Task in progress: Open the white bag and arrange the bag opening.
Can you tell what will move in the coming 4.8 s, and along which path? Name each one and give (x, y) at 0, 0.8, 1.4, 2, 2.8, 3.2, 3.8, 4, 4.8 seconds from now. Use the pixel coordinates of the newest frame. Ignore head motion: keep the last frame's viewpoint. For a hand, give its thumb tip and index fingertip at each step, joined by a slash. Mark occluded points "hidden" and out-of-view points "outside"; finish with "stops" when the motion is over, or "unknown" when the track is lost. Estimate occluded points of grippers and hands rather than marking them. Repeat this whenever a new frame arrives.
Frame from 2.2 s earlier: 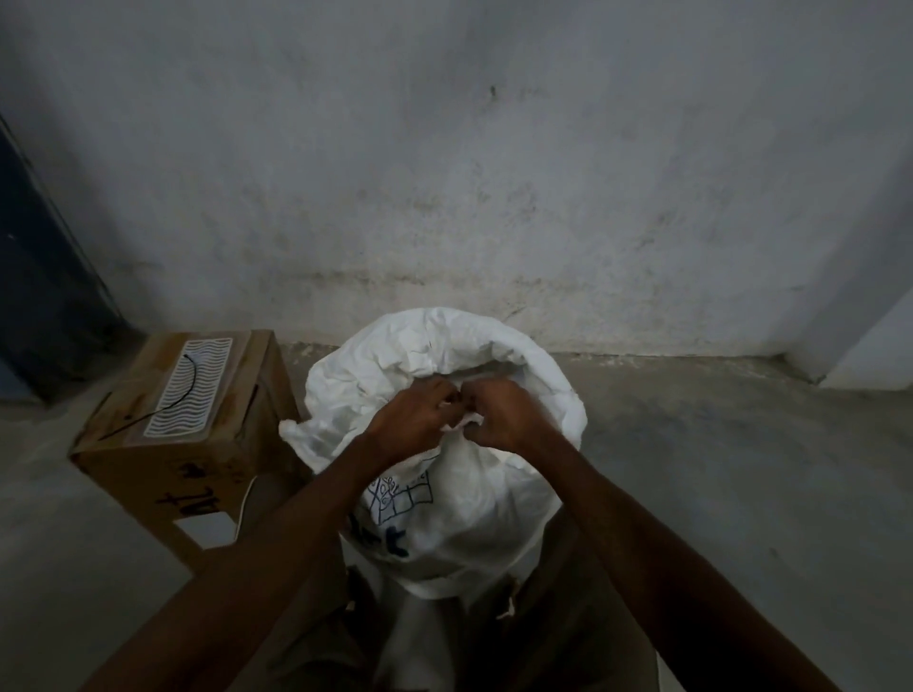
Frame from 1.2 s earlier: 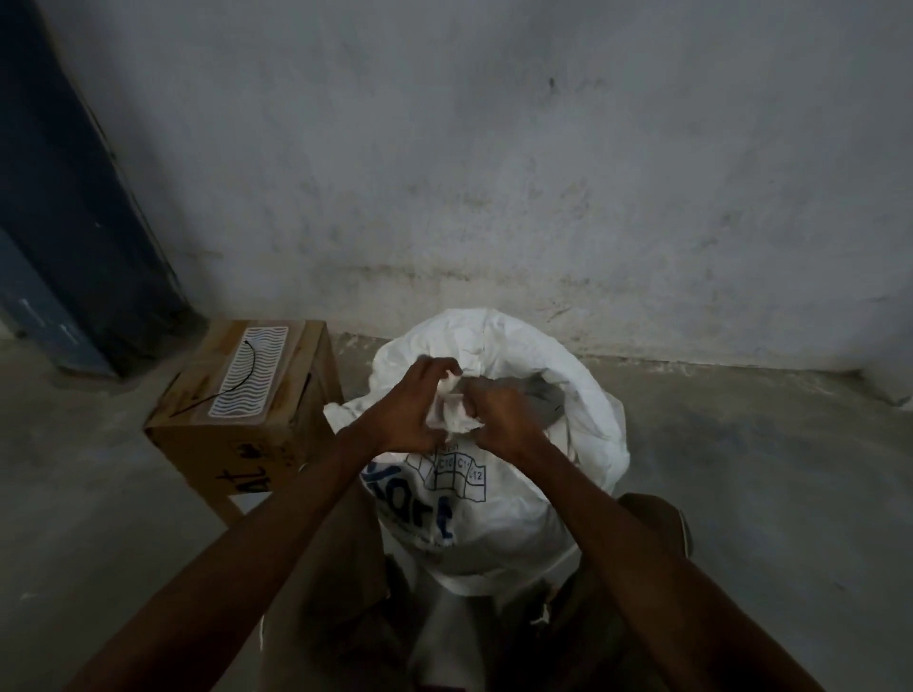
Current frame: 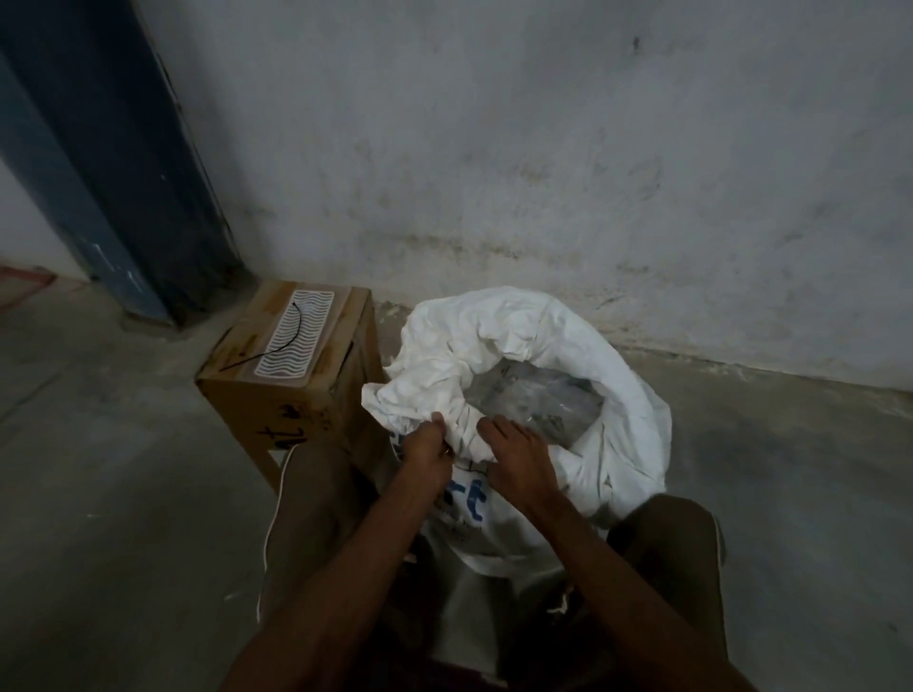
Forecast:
large white woven sack: (525, 425) (526, 419) (531, 420) (528, 422) (525, 423) (527, 419) (536, 442) (529, 441) (522, 430)
left hand: (445, 414)/(439, 417) (445, 407)/(419, 409) (434, 432)/(447, 449) (444, 408)/(437, 431) (435, 394)/(433, 395) (427, 375)/(426, 381) (445, 395)/(429, 320) (439, 370)/(427, 356) (460, 360)/(449, 338)
right hand: (487, 468)/(480, 435) (457, 480)/(457, 456) (439, 440)/(449, 436) (434, 428)/(429, 426) (451, 399)/(420, 368) (471, 369)/(452, 343) (452, 375)/(446, 343) (462, 384)/(444, 338) (480, 363)/(470, 333)

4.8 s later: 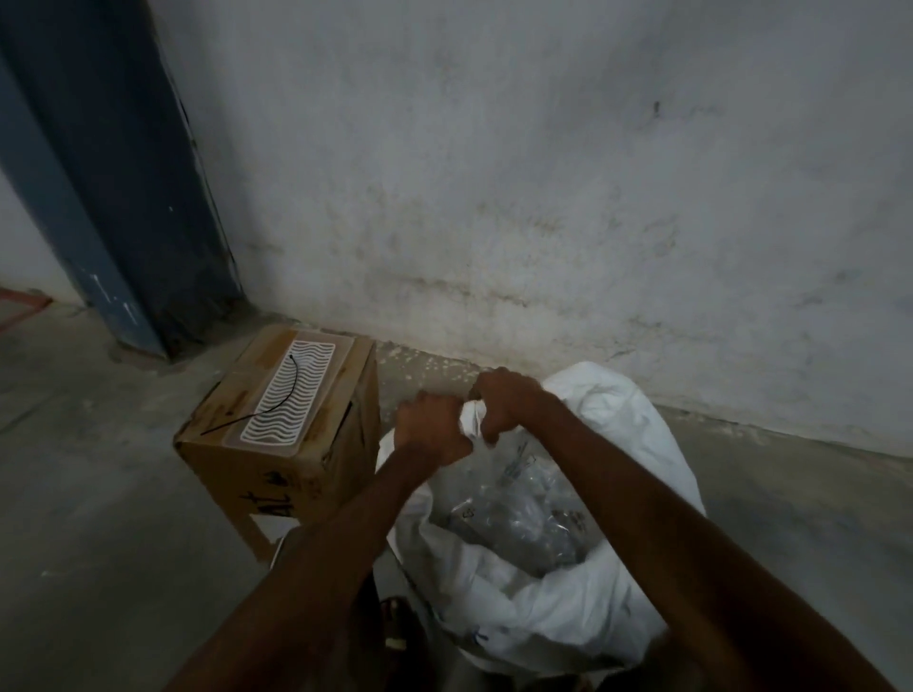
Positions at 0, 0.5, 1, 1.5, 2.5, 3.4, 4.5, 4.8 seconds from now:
left hand: (470, 437)/(457, 410) (483, 442)/(479, 375) (494, 443)/(476, 411) (515, 413)/(509, 392) (578, 389)/(558, 378) (631, 409)/(621, 411) (685, 434)/(691, 429) (671, 425)/(657, 435)
right hand: (491, 444)/(481, 406) (519, 424)/(519, 414) (540, 432)/(537, 389) (541, 434)/(538, 395) (591, 439)/(601, 426) (647, 384)/(626, 422) (688, 440)/(669, 455) (689, 440)/(667, 460)

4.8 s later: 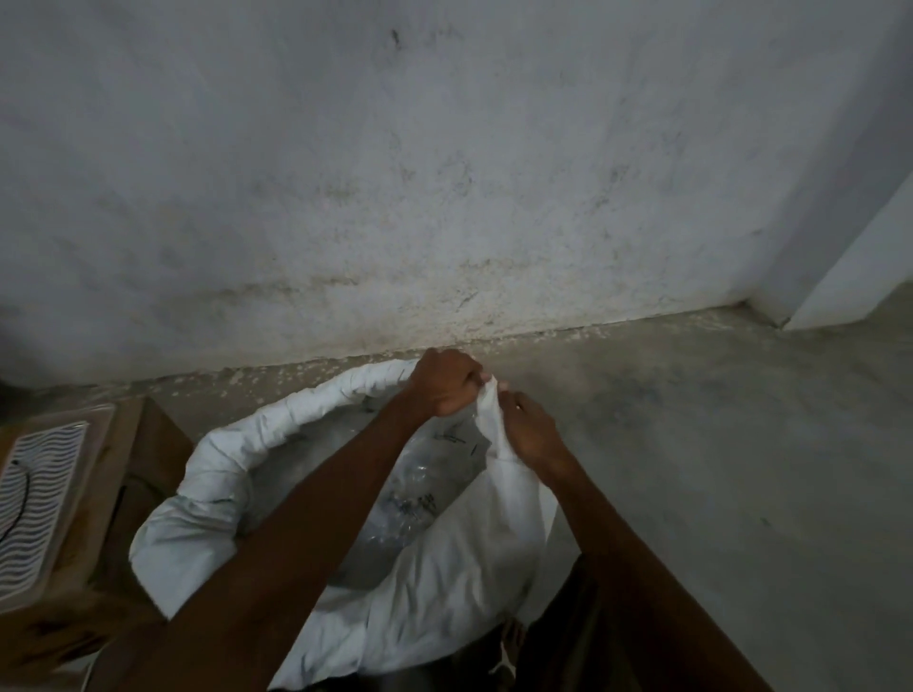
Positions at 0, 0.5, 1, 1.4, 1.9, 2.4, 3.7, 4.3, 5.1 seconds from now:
large white woven sack: (368, 531) (365, 521) (369, 523) (369, 518) (377, 529) (372, 576) (373, 566) (371, 546) (379, 525)
left hand: (482, 375)/(476, 388) (510, 377)/(499, 384) (528, 403)/(522, 406) (528, 402)/(516, 398) (472, 545)/(458, 523) (478, 600)/(493, 556) (411, 635)/(423, 600) (374, 649)/(380, 628) (345, 640)/(344, 637)
right hand: (497, 387)/(488, 411) (523, 380)/(508, 400) (539, 421)/(526, 430) (532, 433)/(540, 454) (517, 457)/(527, 451) (537, 605)/(521, 564) (428, 664)/(429, 565) (411, 660)/(411, 581) (375, 657)/(392, 595)

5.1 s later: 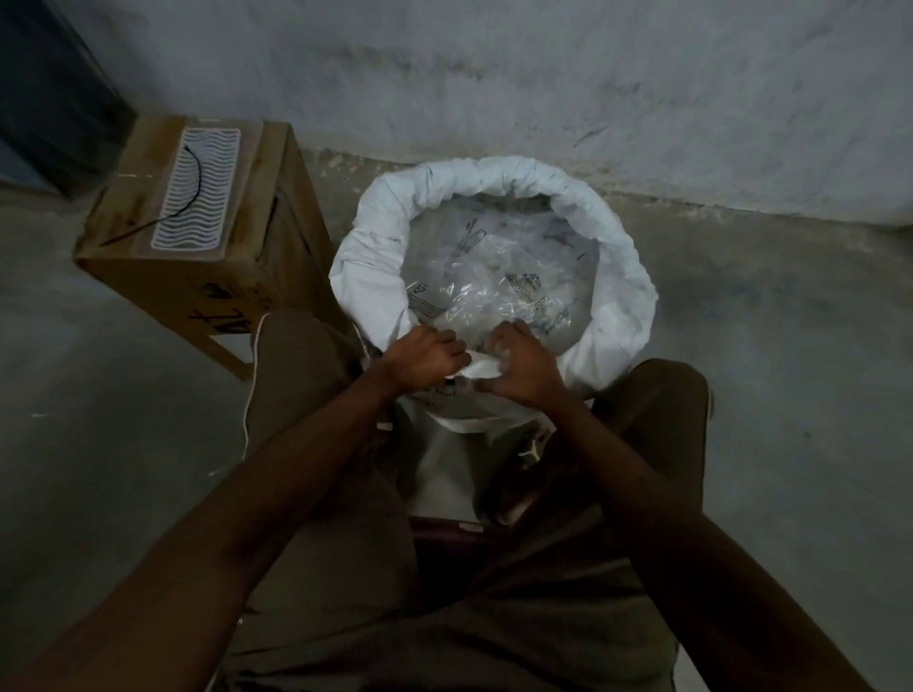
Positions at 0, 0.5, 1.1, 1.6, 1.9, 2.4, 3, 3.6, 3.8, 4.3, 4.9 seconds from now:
left hand: (445, 369)/(443, 368) (424, 335)/(370, 329) unknown
right hand: (469, 386)/(489, 350) (441, 394)/(460, 379) (417, 393)/(440, 333) (407, 398)/(425, 353) (390, 366)/(409, 329) (400, 346)/(402, 330) (399, 258)/(365, 209) (416, 247)/(407, 249) (428, 244)/(400, 191) (436, 221)/(436, 217) (462, 217)/(473, 196)

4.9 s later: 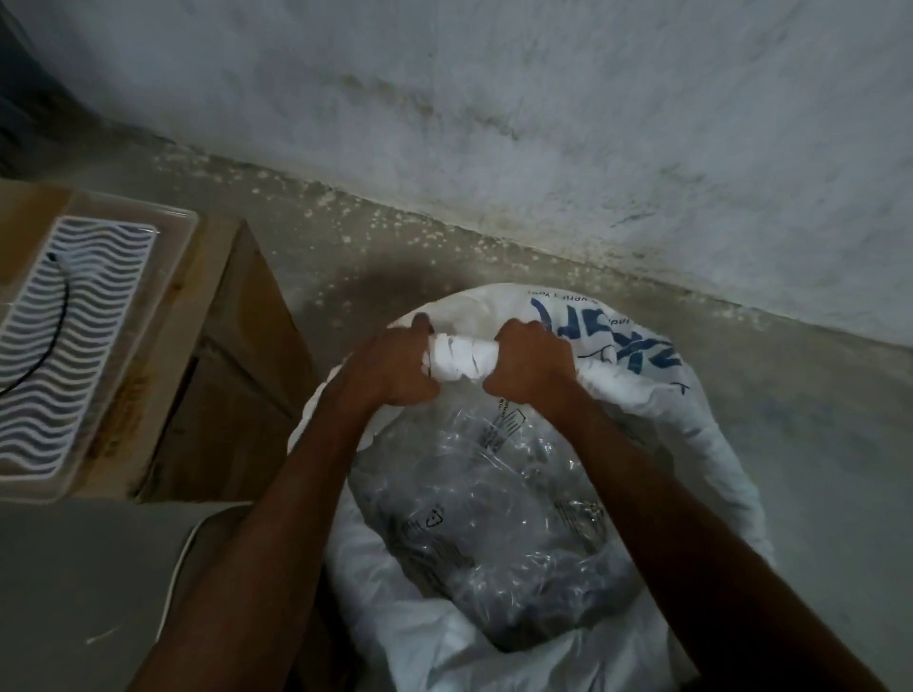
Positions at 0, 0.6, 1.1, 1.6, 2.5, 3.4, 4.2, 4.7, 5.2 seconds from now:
large white woven sack: (531, 499) (522, 496) (513, 508) (519, 513) (530, 493) (525, 508) (528, 525) (517, 523) (504, 506)
left hand: (438, 390)/(431, 332) (500, 344)/(484, 333) (503, 314)/(491, 317) (557, 344)/(539, 342) (653, 362)/(616, 370) (645, 358)/(611, 359) (719, 416)/(694, 401) (716, 437)/(681, 414) (732, 505)/(704, 476)
right hand: (487, 383)/(504, 348) (507, 362)/(544, 345) (552, 351)/(569, 330) (603, 339)/(591, 356) (659, 369)/(644, 377) (707, 428)/(707, 443) (765, 464)/(714, 480) (726, 506)/(724, 523) (733, 506)/(683, 511)

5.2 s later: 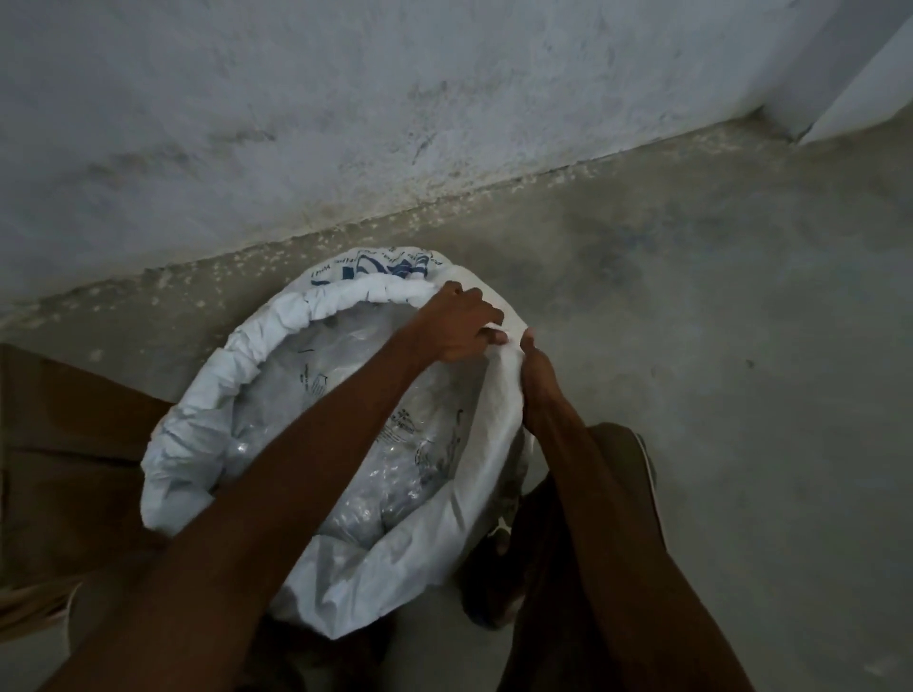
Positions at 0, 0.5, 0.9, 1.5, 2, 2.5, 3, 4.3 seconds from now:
large white woven sack: (345, 437) (353, 431) (349, 445) (351, 484) (343, 480) (346, 459) (343, 486) (356, 441)
left hand: (505, 336)/(496, 326) (503, 354)/(501, 322) (464, 514)/(457, 492) (422, 600)/(392, 531) (409, 605)/(424, 583) (387, 610)/(381, 556) (383, 609)/(374, 578) (271, 446)/(229, 412)
right hand: (516, 336)/(494, 360) (532, 374)/(514, 389) (535, 380)/(505, 391) (505, 502)/(507, 490) (484, 491)/(493, 496) (460, 545)/(457, 540) (443, 588)/(440, 560) (457, 384)/(471, 350)

